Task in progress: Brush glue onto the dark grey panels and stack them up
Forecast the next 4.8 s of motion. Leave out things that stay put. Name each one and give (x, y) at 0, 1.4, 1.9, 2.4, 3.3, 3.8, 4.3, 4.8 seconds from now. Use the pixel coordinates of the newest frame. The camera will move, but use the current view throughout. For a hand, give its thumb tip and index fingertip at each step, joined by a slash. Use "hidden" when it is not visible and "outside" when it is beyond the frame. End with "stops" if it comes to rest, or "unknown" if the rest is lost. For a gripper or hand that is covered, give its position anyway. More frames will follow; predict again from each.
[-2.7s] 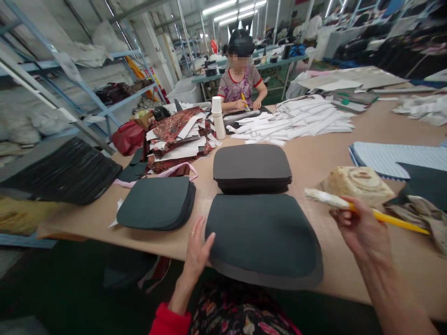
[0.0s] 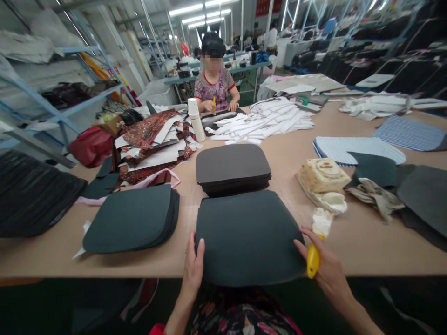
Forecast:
yellow-handled glue brush: (316, 244) (271, 166) (199, 157) (196, 159) (208, 133) (235, 132) (263, 132) (274, 145)
dark green fabric panel: (249, 237) (257, 212) stops
left hand: (199, 242)/(193, 233) (222, 209)/(218, 190) (228, 194)/(224, 178) (226, 191)/(225, 179) (226, 186)/(225, 179) unknown
right hand: (297, 247)/(300, 232) (262, 160)/(259, 160) (189, 161)/(193, 165) (188, 163)/(193, 166) (202, 135)/(205, 137) unknown

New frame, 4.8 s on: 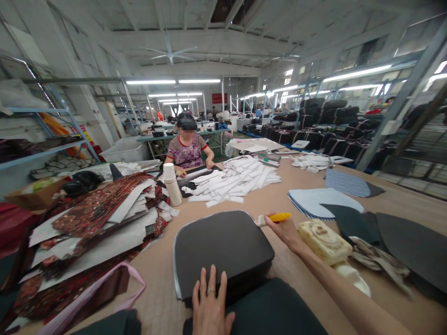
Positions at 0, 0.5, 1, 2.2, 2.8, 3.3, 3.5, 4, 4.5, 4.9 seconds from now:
yellow-handled glue brush: (274, 219) (310, 268) (213, 289) (288, 252) (328, 238) (281, 221) (265, 215) (318, 224) (360, 303) outside
dark grey panel: (222, 246) (222, 246) (222, 246) (222, 246) (231, 246) (228, 233) (228, 237) (248, 194) (269, 308) outside
left hand: (228, 311)/(225, 274) (221, 303)/(225, 274) (160, 294)/(178, 262) (171, 291)/(187, 263) (223, 284)/(226, 260) (202, 270)/(207, 262) (183, 273)/(190, 266) (144, 313)/(91, 280) outside/(147, 322) outside
right hand: (266, 217)/(264, 220) (295, 261)/(291, 257) (197, 289)/(200, 289) (277, 251)/(284, 261) (320, 235)/(307, 227) unknown

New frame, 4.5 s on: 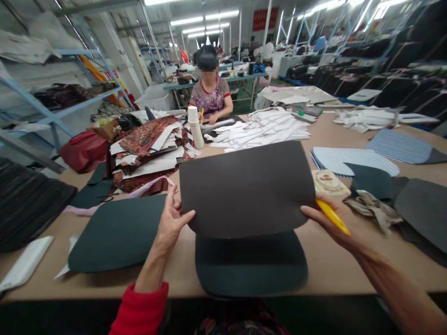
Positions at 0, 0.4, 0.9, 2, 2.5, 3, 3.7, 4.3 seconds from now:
yellow-handled glue brush: (311, 199) (319, 237) (313, 238) (316, 253) (314, 252) (314, 247) (293, 255) (290, 255)
dark grey panel: (246, 191) (246, 230) (245, 232) (244, 241) (243, 242) (241, 241) (240, 243) (240, 245)
left hand: (197, 209)/(176, 185) (207, 240)/(183, 216) (209, 238)/(187, 216) (207, 246)/(186, 220) (205, 247)/(189, 221) unknown

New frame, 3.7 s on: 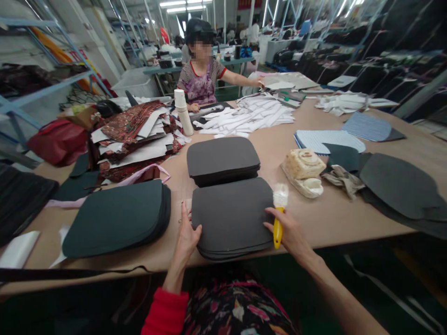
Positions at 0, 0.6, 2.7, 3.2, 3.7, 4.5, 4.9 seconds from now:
yellow-handled glue brush: (279, 220) (276, 220) hidden hidden (276, 227) (294, 213) (300, 218)
dark grey panel: (233, 214) (233, 216) (210, 229) (210, 229) (210, 229) (231, 213) (233, 212)
left hand: (201, 224)/(182, 202) (197, 226)/(193, 206) outside unknown

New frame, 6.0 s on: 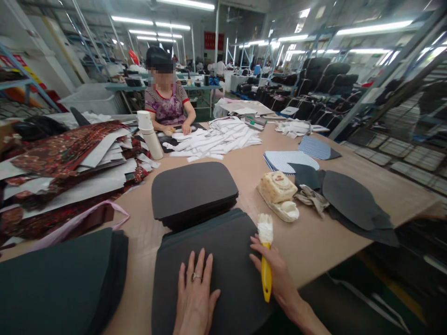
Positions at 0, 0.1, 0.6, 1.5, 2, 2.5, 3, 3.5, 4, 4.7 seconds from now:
yellow-handled glue brush: (266, 258) (267, 253) (271, 261) (271, 258) (272, 265) (254, 255) (255, 255) (237, 257) (212, 259) (64, 280)
dark grey panel: (218, 279) (217, 272) (212, 261) (222, 243) (214, 262) (217, 285) (215, 284) (199, 292) stops
dark green fabric panel: (49, 287) (49, 287) (49, 287) (49, 287) (49, 287) (49, 287) (49, 287) (24, 324) (18, 326) outside
left hand: (204, 283)/(212, 256) (204, 284)/(212, 257) (229, 243)/(233, 231) (237, 221)/(240, 226) (237, 232)/(237, 213) (185, 294)/(185, 263) (198, 288)/(193, 257) (82, 334)/(79, 300) outside outside
right hand: (254, 255)/(252, 247) (255, 251)/(253, 243) (260, 260)/(256, 249) (263, 259)/(257, 251) (258, 260)/(256, 256) (243, 261)/(239, 251) (244, 262)/(242, 252) unknown

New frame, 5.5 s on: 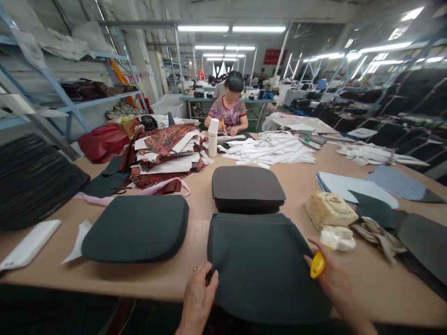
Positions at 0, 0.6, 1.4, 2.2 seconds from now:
yellow-handled glue brush: (322, 256) (318, 249) hidden (220, 175)
dark green fabric panel: (267, 270) (265, 261) (266, 247) (266, 247)
left hand: (217, 271)/(217, 277) (213, 263)/(212, 275) (241, 230)/(238, 213) (244, 207)/(245, 195)

